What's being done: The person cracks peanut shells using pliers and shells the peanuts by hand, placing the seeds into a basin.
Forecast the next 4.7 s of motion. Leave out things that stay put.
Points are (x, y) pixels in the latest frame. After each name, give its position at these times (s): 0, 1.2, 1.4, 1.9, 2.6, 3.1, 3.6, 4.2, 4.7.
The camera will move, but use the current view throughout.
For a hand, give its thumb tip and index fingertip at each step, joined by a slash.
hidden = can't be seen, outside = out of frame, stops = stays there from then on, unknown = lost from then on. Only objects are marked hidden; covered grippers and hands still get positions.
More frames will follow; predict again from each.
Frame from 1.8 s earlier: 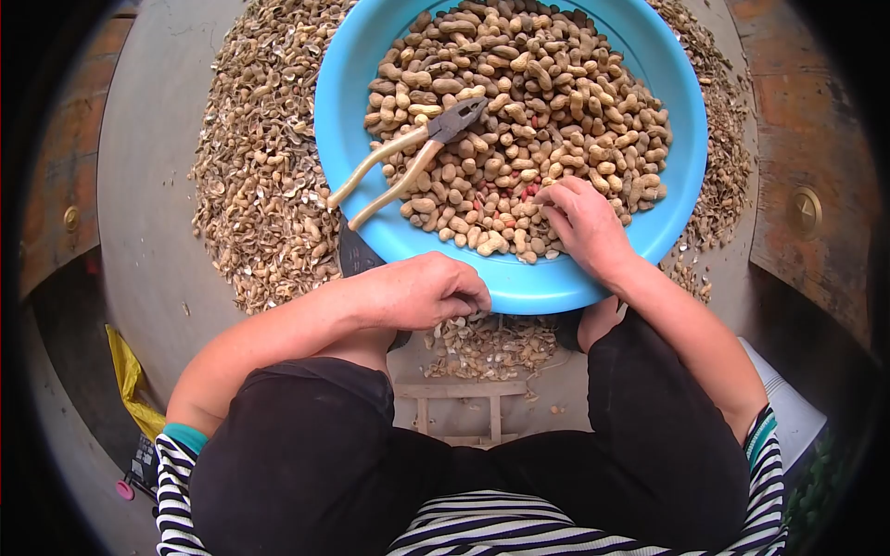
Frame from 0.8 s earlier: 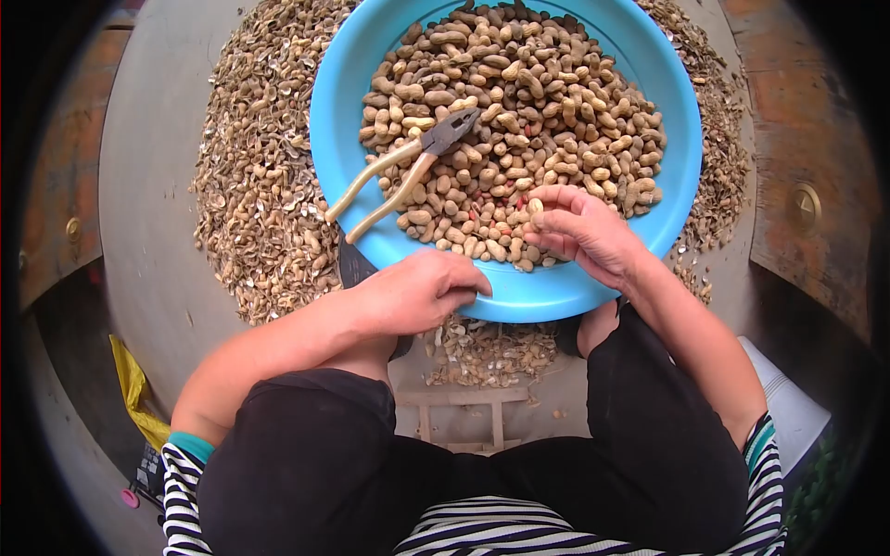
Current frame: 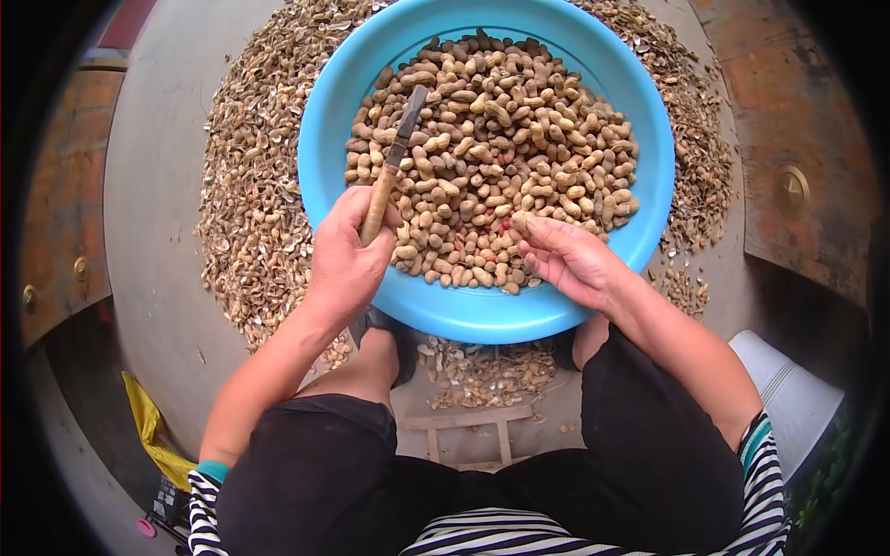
pliers with cream handles: (392, 164) (453, 240) (453, 243) (454, 243) (447, 246) (447, 243) (447, 243) (407, 223) (425, 230)
peanut pod: (523, 222) (528, 206) (531, 207) (531, 204) (519, 217) (513, 222) (515, 220) (539, 229) (497, 241)
left hand: (380, 234)/(390, 223) (409, 275)/(450, 240) (412, 282)/(451, 245) (407, 287)/(452, 241) (414, 288)/(444, 253) (398, 286)/(433, 248) (397, 283)/(426, 255) (373, 267)/(389, 233) (397, 259)/(408, 219)
right hand: (533, 221)/(519, 222) (539, 205)/(518, 217) (538, 205)/(518, 215) (542, 197)/(522, 210) (534, 209)/(513, 224) (519, 212)/(502, 212) (523, 208)/(505, 211) (545, 214)/(534, 214) (510, 226)/(494, 234)

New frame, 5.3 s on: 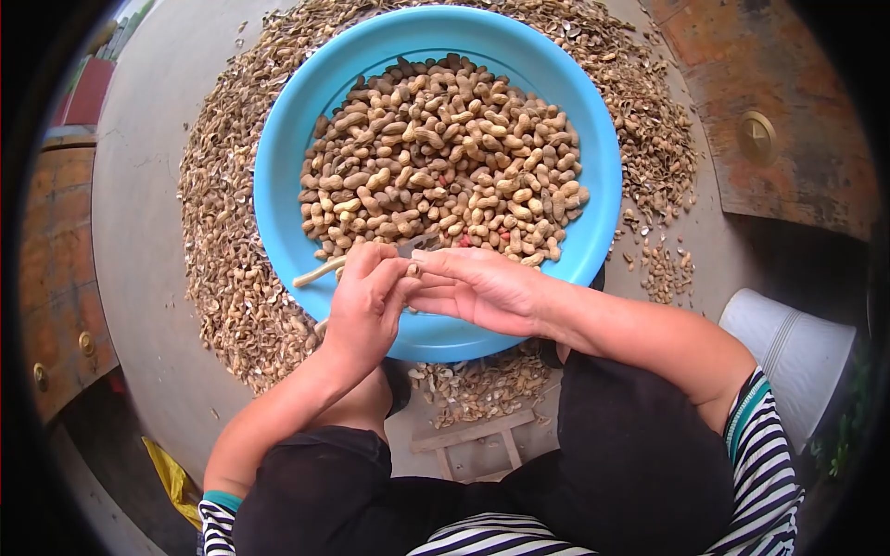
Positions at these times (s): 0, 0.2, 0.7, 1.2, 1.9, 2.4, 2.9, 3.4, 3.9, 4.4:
peanut pod: (413, 268) (415, 276) (409, 287) (405, 279) (414, 282) (424, 327) (431, 376) hidden hidden hidden
left hand: (413, 281)/(408, 269) (413, 284)/(409, 278) (400, 263)/(410, 275) (383, 258)/(405, 263) (411, 293)/(423, 265) (426, 334)/(428, 325) (427, 390)/(428, 376) (418, 400)/(440, 384) (416, 401)/(448, 378) (389, 312)/(393, 285)
right hand: (425, 252)/(402, 272) (426, 260)/(403, 276) (424, 276)/(398, 275) (424, 278)/(409, 275) (441, 252)/(410, 265) (474, 227)/(451, 235) (512, 225)/(499, 208) (511, 225)/(499, 212) (491, 230)/(481, 221) (485, 265)/(485, 248)

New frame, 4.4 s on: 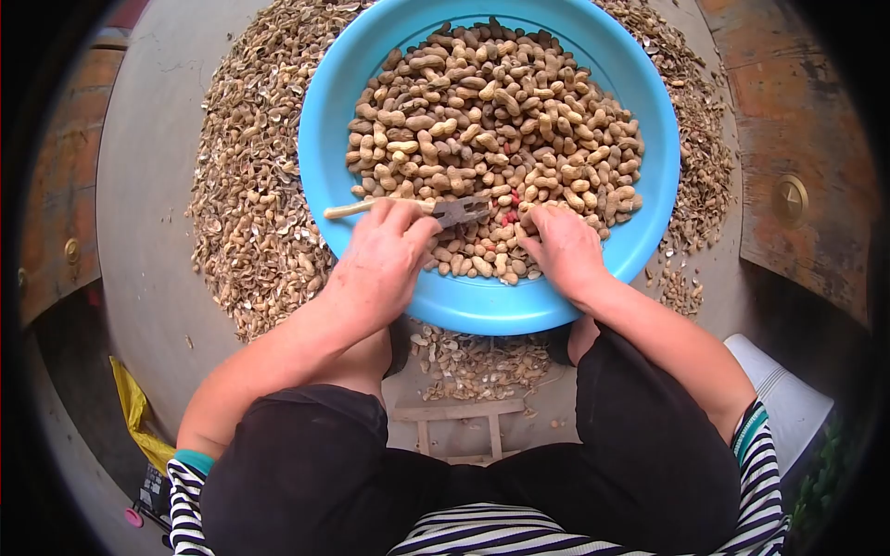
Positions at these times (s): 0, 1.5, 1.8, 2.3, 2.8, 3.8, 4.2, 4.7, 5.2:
pliers with cream handles: (423, 215) (453, 217) (465, 218) (471, 222) (466, 222) (465, 238) stops
peanut pod: (528, 215) (529, 186) (527, 181) (537, 183) (538, 180) (528, 198) stops
left hand: (430, 268)/(443, 240) (427, 281)/(465, 242) (431, 277)/(471, 240) (421, 266)/(450, 240) (430, 287)/(474, 242) (419, 280)/(458, 236) stops
right hand: (530, 244)/(535, 227) (541, 199)/(535, 182) (535, 192)/(527, 182) (537, 194)/(537, 185) (542, 191)/(541, 183) (530, 212)/(533, 199) stops

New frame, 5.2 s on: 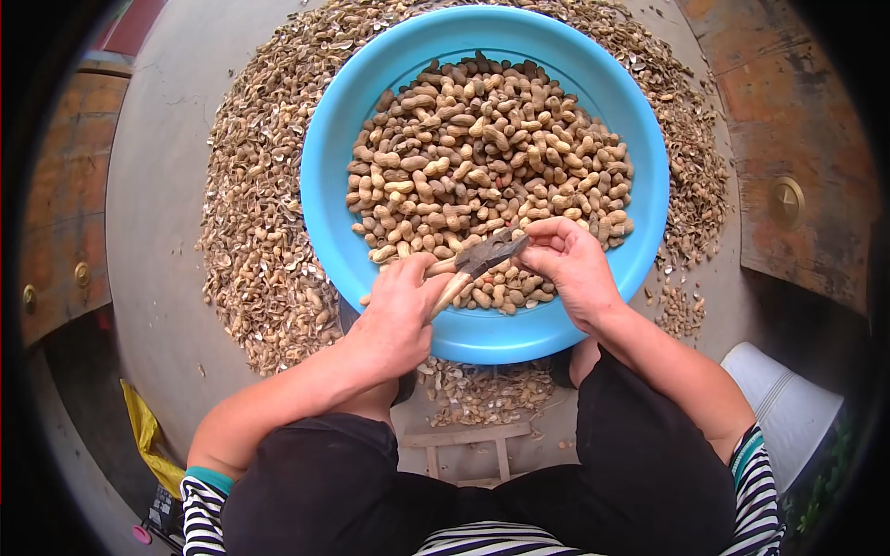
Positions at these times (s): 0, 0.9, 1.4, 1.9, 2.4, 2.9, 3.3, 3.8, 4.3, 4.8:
pliers with cream handles: (453, 271) (450, 279) (446, 276) (446, 275) (448, 282) (440, 285) (410, 266) stops
peanut pod: (519, 236) (514, 246) (517, 245) (517, 246) (516, 249) (520, 250) (512, 245) (478, 273) (475, 279) (471, 257)
left hand: (419, 313)/(453, 272) (415, 311)/(444, 283) (418, 308)/(444, 279) (414, 306)/(444, 277) (420, 315)/(446, 289) (402, 324)/(433, 291) (383, 301)/(393, 279) (468, 281)/(474, 259) (461, 287)/(466, 277) (459, 261)/(467, 252)
right hand: (525, 251)/(525, 231) (519, 262)/(516, 237) (521, 261)/(518, 235) (523, 259)/(523, 235) (521, 262)/(516, 239) (526, 265)/(518, 248) (517, 259)/(513, 241) (486, 282)/(486, 260) (485, 276)/(467, 283) (493, 261)/(464, 262)

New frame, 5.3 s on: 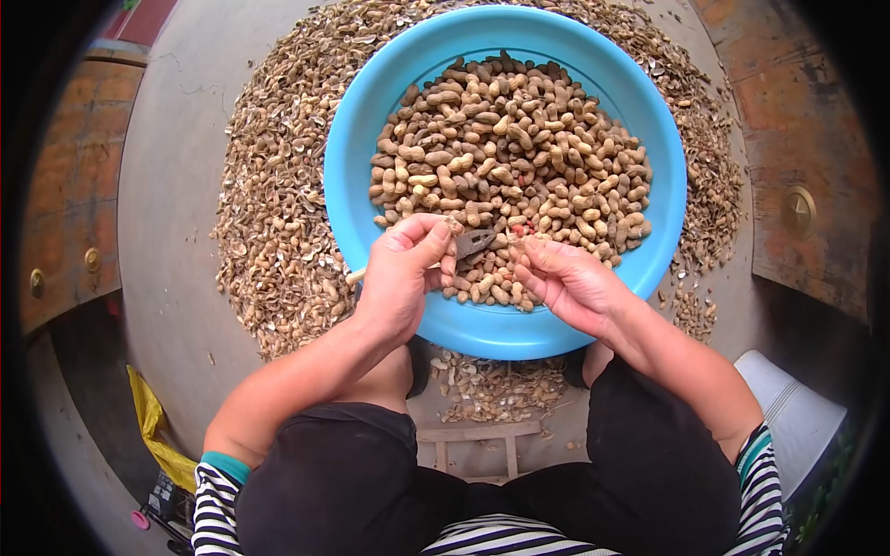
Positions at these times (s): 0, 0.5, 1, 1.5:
peanut pod: (513, 245) (520, 252) (498, 293) (498, 292)
left hand: (448, 226)/(455, 231) (343, 171)/(342, 150) (497, 306)/(500, 284) (499, 306)/(490, 299)
right hand: (533, 238)/(515, 241) (535, 253)/(525, 246) (510, 285)/(491, 298) (513, 292)/(486, 309)

